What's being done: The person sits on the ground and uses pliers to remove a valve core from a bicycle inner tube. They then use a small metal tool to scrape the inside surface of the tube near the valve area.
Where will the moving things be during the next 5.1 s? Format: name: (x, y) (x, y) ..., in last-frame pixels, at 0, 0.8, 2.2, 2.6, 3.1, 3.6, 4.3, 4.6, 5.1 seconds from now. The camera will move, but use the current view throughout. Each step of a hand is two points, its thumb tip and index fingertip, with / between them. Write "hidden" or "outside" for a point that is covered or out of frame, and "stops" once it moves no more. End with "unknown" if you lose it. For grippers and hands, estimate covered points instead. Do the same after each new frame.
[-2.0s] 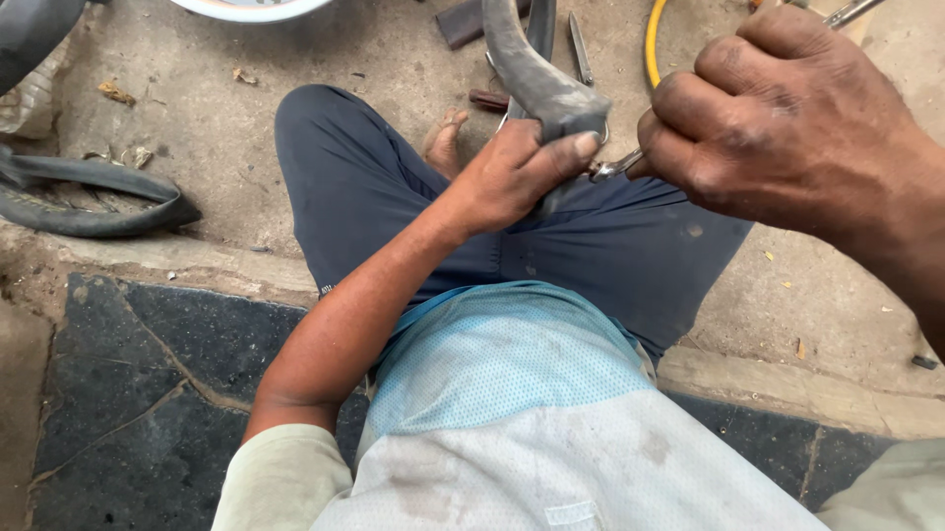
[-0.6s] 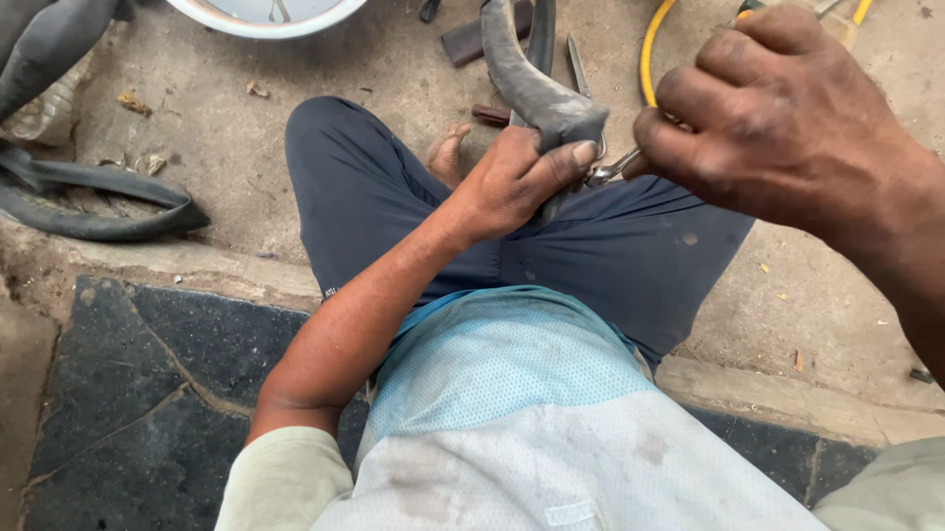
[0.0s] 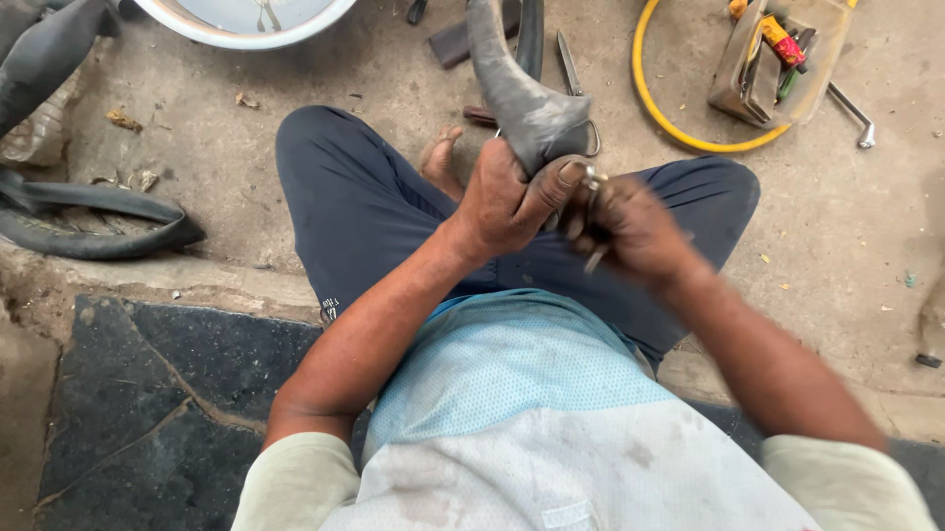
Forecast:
grey bicycle inner tube with valve: (534, 106) (529, 89) (520, 106) (521, 105) (474, 92) (503, 116) (504, 120) (478, 103) (393, 234)
small combination wrench: (594, 218) (579, 221) (574, 230) (602, 168) (614, 176) (604, 161) (587, 228) (614, 205) (664, 139)
slip-joint pliers: hidden hidden hidden hidden (545, 136) (545, 136) (545, 136) (545, 136) (533, 104)
left hand: (577, 169)/(573, 180) (569, 143)/(565, 166) (572, 155)/(562, 148) (567, 138)/(574, 163) (508, 129)/(527, 114) (548, 147)/(547, 193) (559, 174)/(555, 173) (494, 139)/(525, 148) (361, 206)/(375, 184)
right hand: (589, 191)/(578, 218) (568, 198)/(553, 215) (596, 182)/(569, 244) (604, 171)/(605, 172) (612, 148)/(594, 186) (617, 177)/(638, 133) (588, 193)/(559, 233) (625, 179)/(599, 220) (555, 135)/(578, 126)

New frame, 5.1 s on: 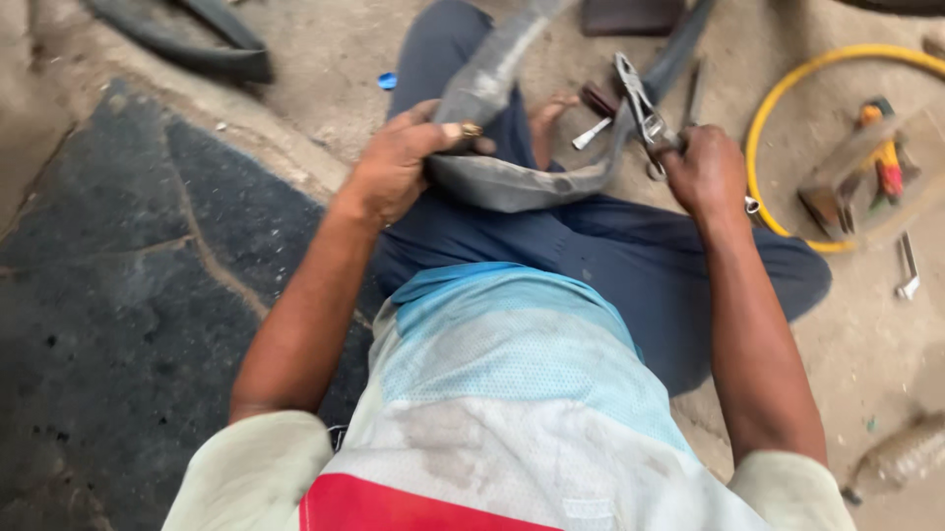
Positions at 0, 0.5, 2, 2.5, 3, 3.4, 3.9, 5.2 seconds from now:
grey bicycle inner tube with valve: (495, 170) (541, 129) stops
small combination wrench: (749, 204) hidden hidden hidden hidden (728, 61) (713, 88) (547, 154)
slip-joint pliers: (644, 111) (664, 106) hidden hidden hidden (661, 122) stops
round pan full of tools: hidden hidden outside outside (303, 293) (280, 201) (157, 253) (157, 253)
wooden-handled hammer: hidden hidden hidden outside (310, 253) (335, 186) (332, 213) (232, 203)
left hand: (452, 128)/(470, 112) (443, 148)/(426, 107) outside (219, 403)/(219, 419) (279, 135)/(243, 163) (411, 78)/(346, 80) (369, 243)/(299, 205) (198, 136)/(143, 105)
right hand: (650, 150)/(674, 152) (654, 139)/(683, 128) unknown

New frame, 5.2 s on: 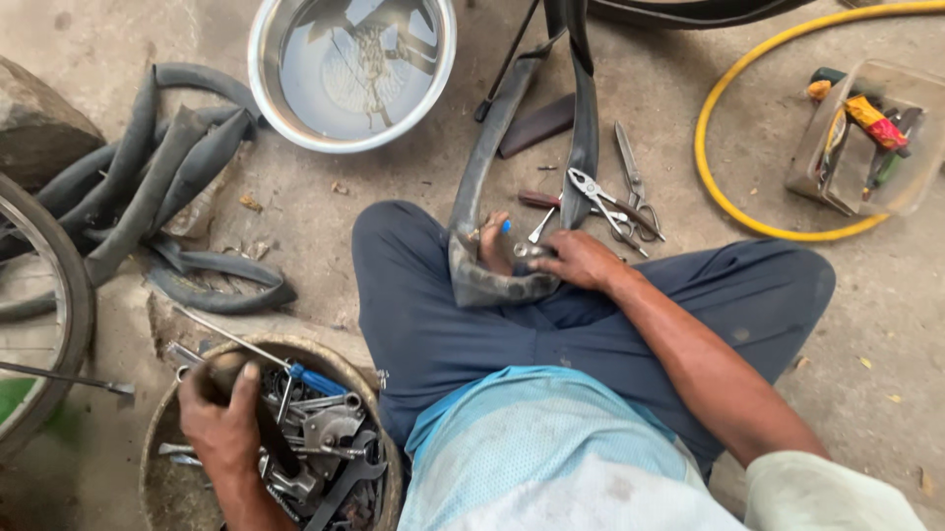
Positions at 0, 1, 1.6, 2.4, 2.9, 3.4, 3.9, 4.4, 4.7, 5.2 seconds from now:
grey bicycle inner tube with valve: (480, 265) (480, 265) (480, 265) (480, 265) (480, 265) (453, 220) (413, 279) (362, 279) stops
small combination wrench: (532, 252) hidden hidden hidden hidden hidden (648, 220) (514, 261) (504, 280) hidden
slip-joint pliers: (605, 204) (605, 204) (605, 204) (605, 204) (605, 204) (618, 172) (605, 217) (470, 263) (456, 301) (449, 304)
wooden-handled hammer: (263, 420) hidden hidden hidden (288, 421) stops
slim silver spanner: hidden outside outside (585, 91) (686, 189) stops
left hand: (251, 365)/(215, 357) (477, 276)/(409, 236) (483, 284)/(421, 251) (446, 269)/(381, 230) (440, 248)/(384, 215) (448, 243)/(439, 219) (421, 329)/(410, 305) (509, 356)/(510, 355) (459, 382)/(489, 347) (448, 354)/(484, 337)
right hand: (531, 261)/(539, 245) outside outside unknown

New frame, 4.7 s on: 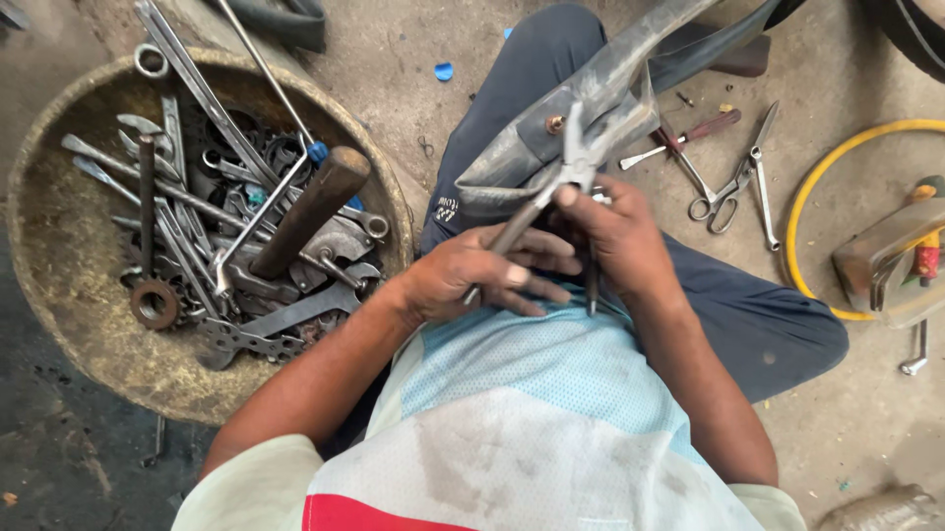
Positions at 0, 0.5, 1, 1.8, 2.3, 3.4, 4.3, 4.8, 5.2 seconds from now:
grey bicycle inner tube with valve: (554, 125) (554, 125) (554, 125) (574, 197) (578, 212) (582, 213) (599, 202) (612, 184) (604, 190)
small combination wrench: (601, 196) hidden hidden (649, 241) (662, 199) (663, 208) (691, 199) (728, 175) (755, 158)
slip-joint pliers: (561, 192) (540, 187) (541, 187) (629, 208) (640, 230) (645, 231) (651, 230) (543, 274) (637, 224)
left hand: (519, 276)/(555, 255) (510, 239)/(548, 240) (524, 229)/(551, 248) (555, 301)/(559, 262) (543, 316)/(550, 282) (543, 313)/(546, 285) (551, 307)/(551, 279) (555, 307)/(557, 273) (545, 301)/(530, 289)
right hand: (570, 193)/(559, 195) (541, 183)/(530, 208) (540, 182)/(536, 217) (646, 255)/(628, 257) (702, 188)/(664, 181) (703, 198)/(680, 191) (738, 179)/(717, 188) (649, 218)/(635, 209) (713, 186)/(732, 167)

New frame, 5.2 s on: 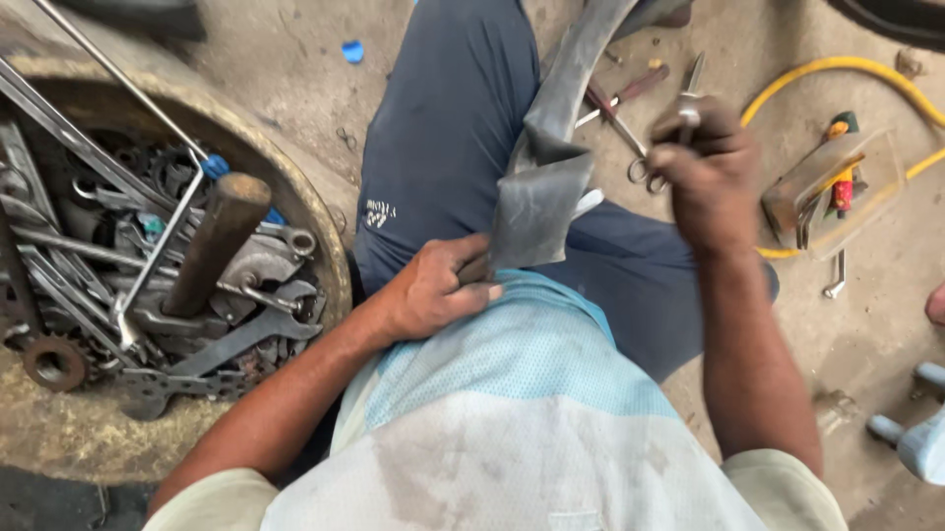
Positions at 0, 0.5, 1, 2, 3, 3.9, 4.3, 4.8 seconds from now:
grey bicycle inner tube with valve: (543, 192) (510, 171) (512, 176) (530, 190) (526, 191) (521, 194) (484, 195) (451, 135)
small combination wrench: (688, 121) (605, 90) (617, 95) hidden hidden hidden (582, 129) hidden
slip-joint pliers: (582, 205) (536, 195) (545, 198) (575, 195) (571, 190) (566, 202) (526, 184) (459, 160)
left hand: (499, 293)/(483, 279) (484, 282)/(491, 274) (486, 279)/(491, 271) (504, 285)/(510, 234) (498, 282)/(506, 231) (501, 283)/(502, 235) (463, 281)/(452, 261) (456, 198)/(463, 176)
right hand: (651, 153)/(667, 132) (574, 130)/(564, 124) (583, 134)/(571, 122) (576, 173)/(568, 154) (588, 169)/(578, 155) (554, 177)/(544, 166) (607, 198)/(585, 170) (486, 183)/(480, 171)

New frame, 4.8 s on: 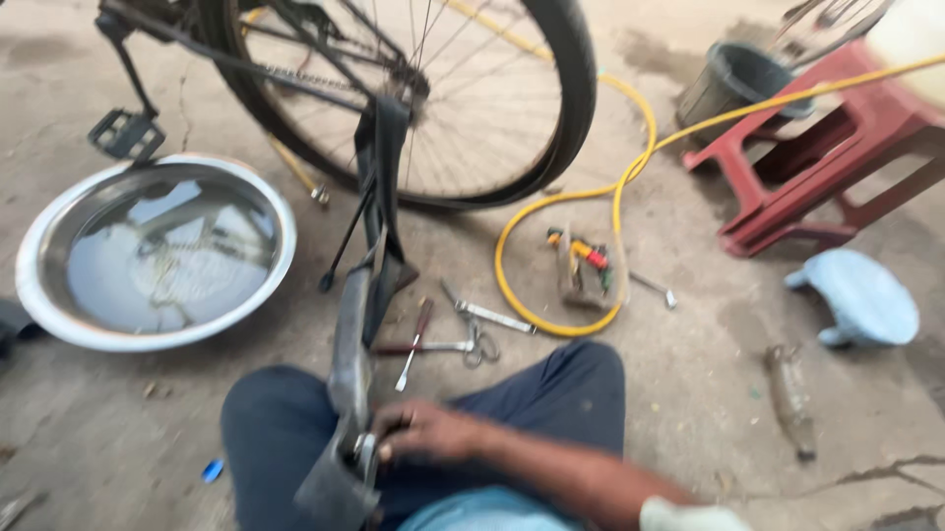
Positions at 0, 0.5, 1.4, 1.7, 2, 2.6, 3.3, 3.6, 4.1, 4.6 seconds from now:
grey bicycle inner tube with valve: (347, 442) (325, 468) (362, 450) (389, 443) (391, 442) (401, 442) (399, 443) (390, 445) (384, 446) (393, 451)
small combination wrench: hidden hidden (401, 382) (389, 395) (408, 383) (426, 378) (411, 385) (404, 389) (391, 395) (399, 396)
slip-joint pliers: (366, 454) (341, 451) (392, 435) (416, 417) (416, 414) (431, 418) (426, 417) (421, 422) (413, 420) (421, 423)
left hand: (384, 485)/(381, 461) outside/(360, 511) outside/(407, 504) (416, 529)/(410, 483) (420, 526)/(411, 481) outside/(414, 476) outside/(415, 486) outside/(413, 480) outside/(412, 492) outside/(413, 489)
right hand: (375, 461)/(367, 455) (387, 467)/(374, 458) (419, 361)/(404, 359) (401, 363)/(383, 373) (436, 361)/(420, 356) (440, 364)/(432, 358) (420, 431)/(409, 432) (435, 419)/(415, 411) (418, 367)/(405, 365) (435, 421)/(425, 423)

